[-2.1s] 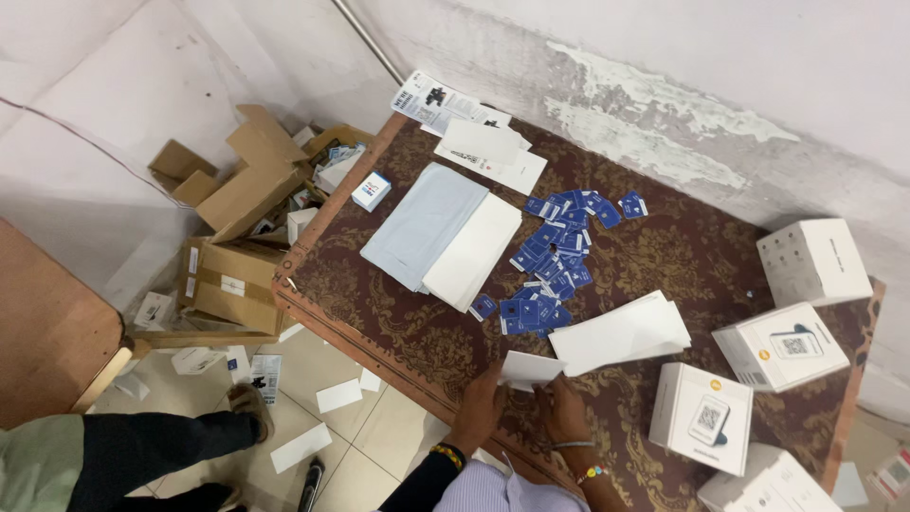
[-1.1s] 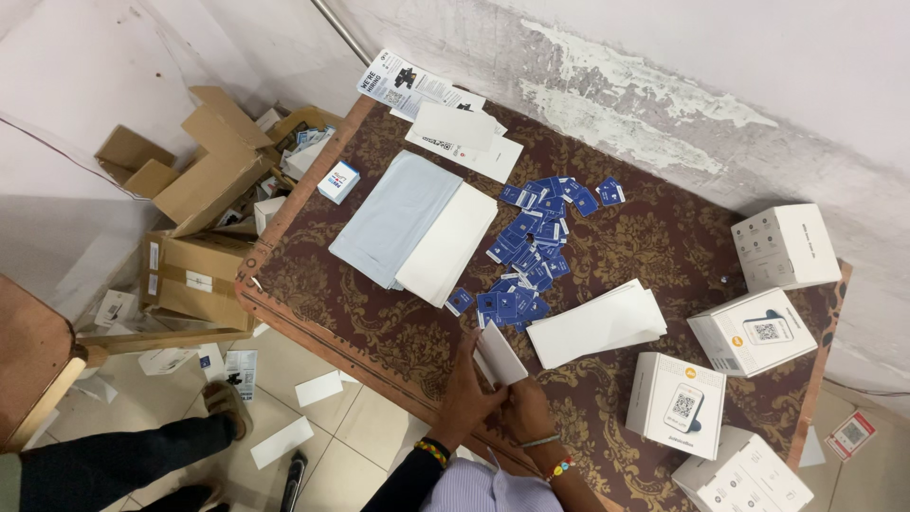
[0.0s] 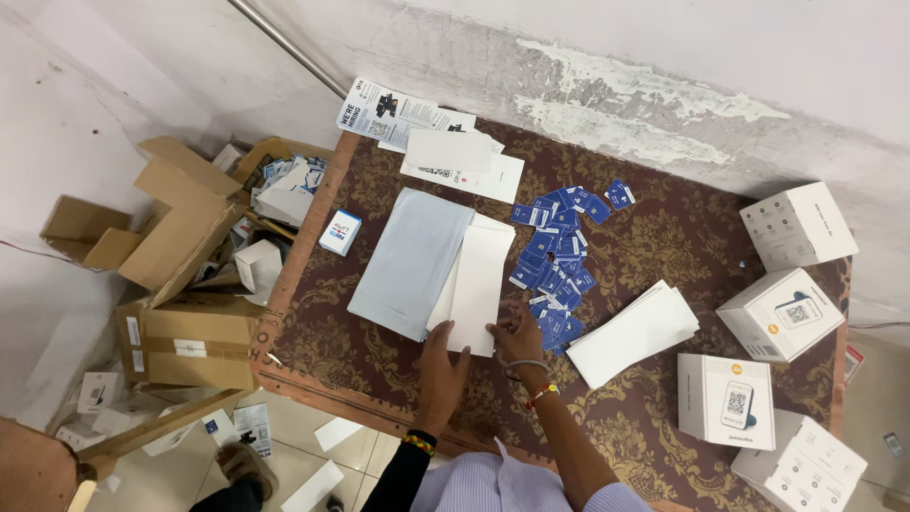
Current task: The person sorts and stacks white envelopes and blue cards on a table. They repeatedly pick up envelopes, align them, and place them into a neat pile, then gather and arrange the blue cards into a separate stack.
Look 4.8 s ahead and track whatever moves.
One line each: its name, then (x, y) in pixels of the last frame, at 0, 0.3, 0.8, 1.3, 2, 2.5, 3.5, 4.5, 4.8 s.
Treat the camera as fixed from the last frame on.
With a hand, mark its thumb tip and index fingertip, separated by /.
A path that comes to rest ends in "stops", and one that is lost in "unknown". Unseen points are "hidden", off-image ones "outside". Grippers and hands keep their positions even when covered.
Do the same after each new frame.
bunch of white envelopes: (631, 334) (631, 334) (631, 334) (631, 334) (644, 342) (611, 378) (587, 411) (582, 414) (580, 419)
left hand: (466, 346)/(450, 323) (456, 351)/(446, 313) (440, 331)/(441, 301) (459, 334)/(467, 309) (595, 409)/(598, 365) (593, 414)/(586, 400) (543, 427)/(544, 413) (532, 426)/(534, 414) (535, 422)/(535, 402)
right hand: (488, 326)/(500, 306) (480, 317)/(494, 300) (479, 313)/(496, 297) (513, 324)/(528, 313) (609, 382)/(628, 380) (606, 422)/(617, 403) (587, 432)/(588, 424) (572, 438)/(577, 426) (572, 436)/(575, 423)

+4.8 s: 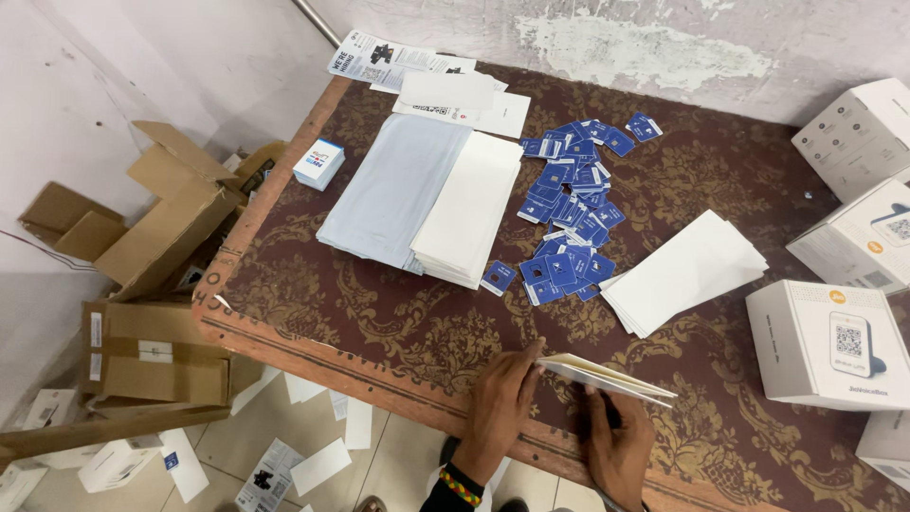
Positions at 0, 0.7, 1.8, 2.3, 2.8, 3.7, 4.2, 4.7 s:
bunch of white envelopes: (603, 378) (604, 305) (603, 316) (595, 334) (565, 293) (457, 186) (454, 182) (455, 175)
left hand: (539, 369)/(538, 341) (539, 353)/(537, 335) (537, 353)/(535, 338) (534, 351)/(535, 341) (516, 344)/(518, 341) (430, 240)/(419, 226) (442, 252)/(403, 209) (455, 238)/(406, 199)
right hand: (592, 391)/(596, 377) (600, 369)/(603, 355) (597, 371)/(602, 353) (594, 367)/(598, 361) (577, 342)/(581, 338) (464, 251)/(479, 243) (459, 248)/(478, 234) (457, 243)/(475, 227)

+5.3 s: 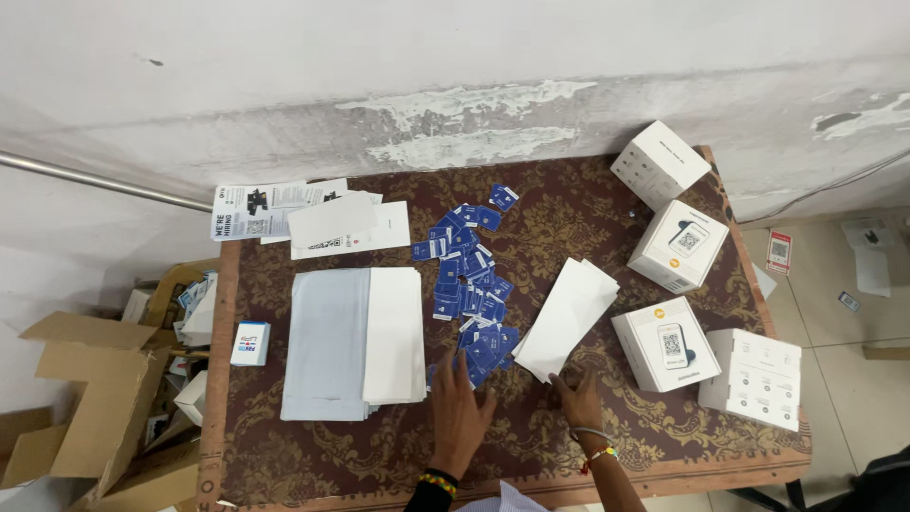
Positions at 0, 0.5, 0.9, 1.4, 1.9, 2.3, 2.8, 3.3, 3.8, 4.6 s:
bunch of white envelopes: (566, 319) (562, 315) (551, 324) (549, 343) (558, 349) (518, 398) (481, 401) (403, 355) (382, 341) (386, 339)
left hand: (493, 388)/(458, 349) (538, 370)/(526, 328) (555, 379)/(528, 338) (568, 417)/(526, 369) (569, 427)/(533, 378) (535, 414)/(511, 376) (524, 467)/(498, 412) (400, 406)/(378, 375) (372, 394)/(349, 364) (404, 384)/(396, 360)
right hand: (552, 377)/(576, 361) (542, 357)/(550, 369) (547, 358)/(548, 375) (550, 356)/(552, 362) (550, 372)/(546, 373) (536, 427)/(515, 374) (498, 456)/(490, 390) (430, 381)/(430, 357) (405, 369)/(410, 344) (447, 372)/(458, 340)

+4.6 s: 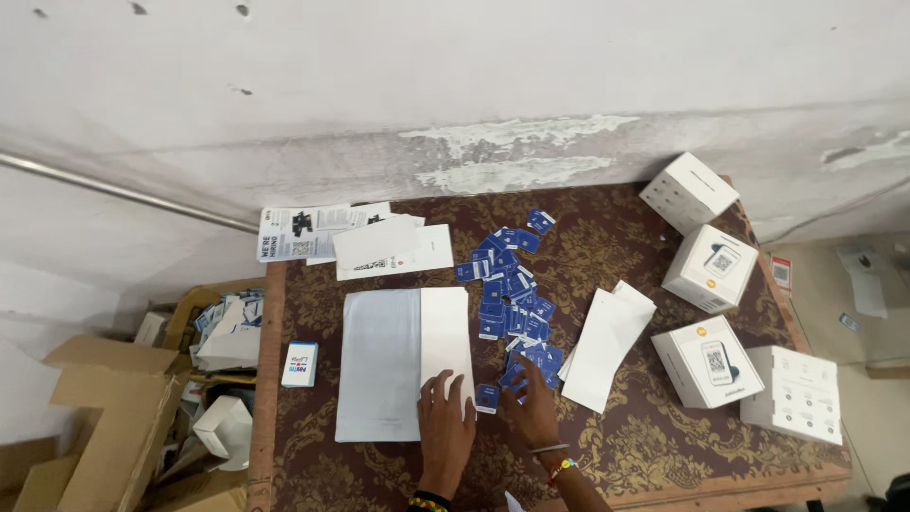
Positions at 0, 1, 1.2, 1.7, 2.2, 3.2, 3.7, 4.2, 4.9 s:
bunch of white envelopes: (606, 346) (584, 376) (585, 380) (593, 419) (578, 401) (441, 348) (437, 353) stops
bunch of white envelopes: hidden (604, 336) (604, 336) (604, 336) (604, 336) (604, 336) (604, 336) (604, 336) (594, 376)
left hand: (470, 401)/(460, 376) (612, 412)/(568, 384) (633, 423)/(585, 388) (612, 447)/(563, 401) (591, 451)/(548, 411) (422, 392)/(414, 376) (430, 401)/(408, 376) (451, 397)/(423, 369) (589, 408)/(563, 375)
right hand: (508, 388)/(517, 355) (599, 425)/(592, 412) (611, 448)/(606, 431) (603, 453)/(591, 406) (587, 441)/(589, 430) (460, 390)/(466, 362) (460, 396)/(463, 362) (497, 385)/(510, 354) (603, 428)/(613, 412)

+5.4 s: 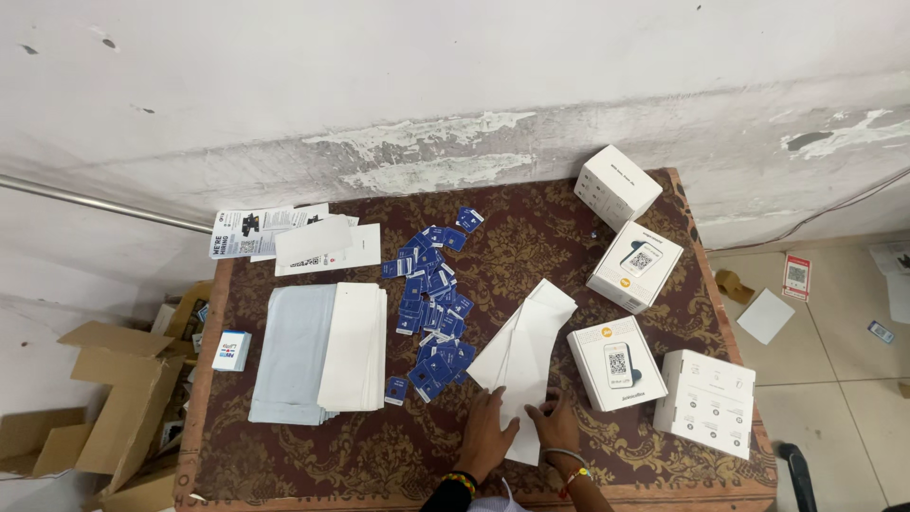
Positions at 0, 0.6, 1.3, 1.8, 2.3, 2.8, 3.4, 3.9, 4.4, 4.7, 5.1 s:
bunch of white envelopes: (526, 384) (508, 404) (521, 425) (501, 412) (451, 399) (360, 343) (363, 339) (360, 336) (354, 333) (348, 342) (348, 342)
bunch of white envelopes: hidden (533, 332) (533, 332) (533, 332) (533, 332) (533, 332) (533, 332) (533, 332) (533, 332) (533, 332) (500, 368)
left hand: (517, 419)/(500, 386) (492, 418)/(483, 402) (468, 428)/(469, 414) (458, 427)/(459, 407) (398, 428)/(400, 416) (312, 374)/(316, 361) (341, 377)/(318, 351) (359, 385)/(313, 353) (368, 378)/(330, 344) (429, 411)/(410, 371) (484, 432)/(451, 381)
right hand: (526, 408)/(549, 394) (519, 416)/(528, 397) (503, 428)/(496, 414) (499, 422)/(500, 410) (455, 425)/(459, 414) (362, 373)/(372, 351) (370, 369)/(378, 343) (363, 370)/(380, 343) (408, 371)/(431, 346) (482, 372)/(508, 341) (489, 406)/(498, 377)

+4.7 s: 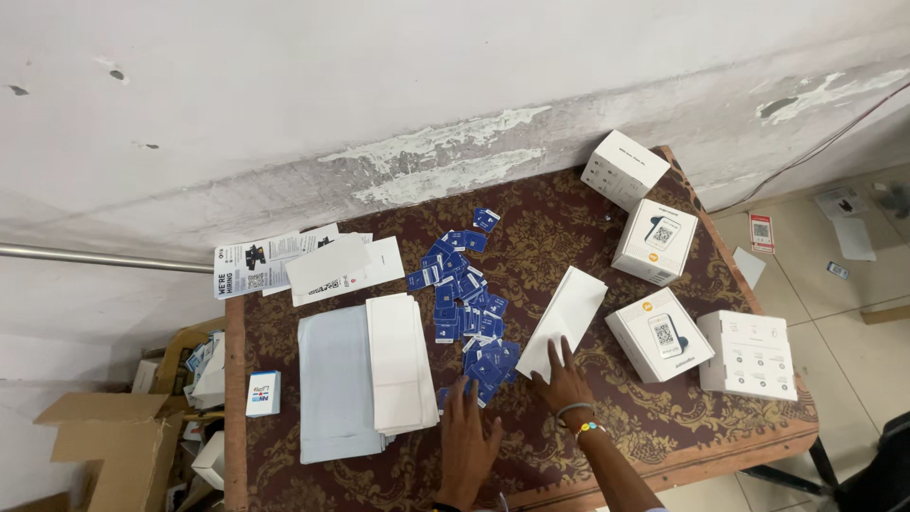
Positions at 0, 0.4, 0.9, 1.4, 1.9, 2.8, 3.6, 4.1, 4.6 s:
bunch of white envelopes: (562, 323) (539, 366) (529, 361) (546, 374) (540, 366) (538, 375) (540, 416) (497, 344) (450, 303)
left hand: (498, 421)/(470, 383) (552, 432)/(507, 387) (565, 396)/(530, 356) (573, 408)/(540, 357) (578, 410)/(544, 360) (543, 398)/(523, 375) (518, 458)/(504, 420) (416, 402)/(353, 394) (408, 397)/(354, 384)
right hand: (532, 373)/(552, 337) (548, 405)/(550, 375) (578, 387)/(574, 341) (576, 392)/(591, 346) (576, 372)/(579, 357) (575, 394)/(573, 389) (546, 433)/(539, 419) (483, 366)/(490, 360) (424, 326)/(435, 319)

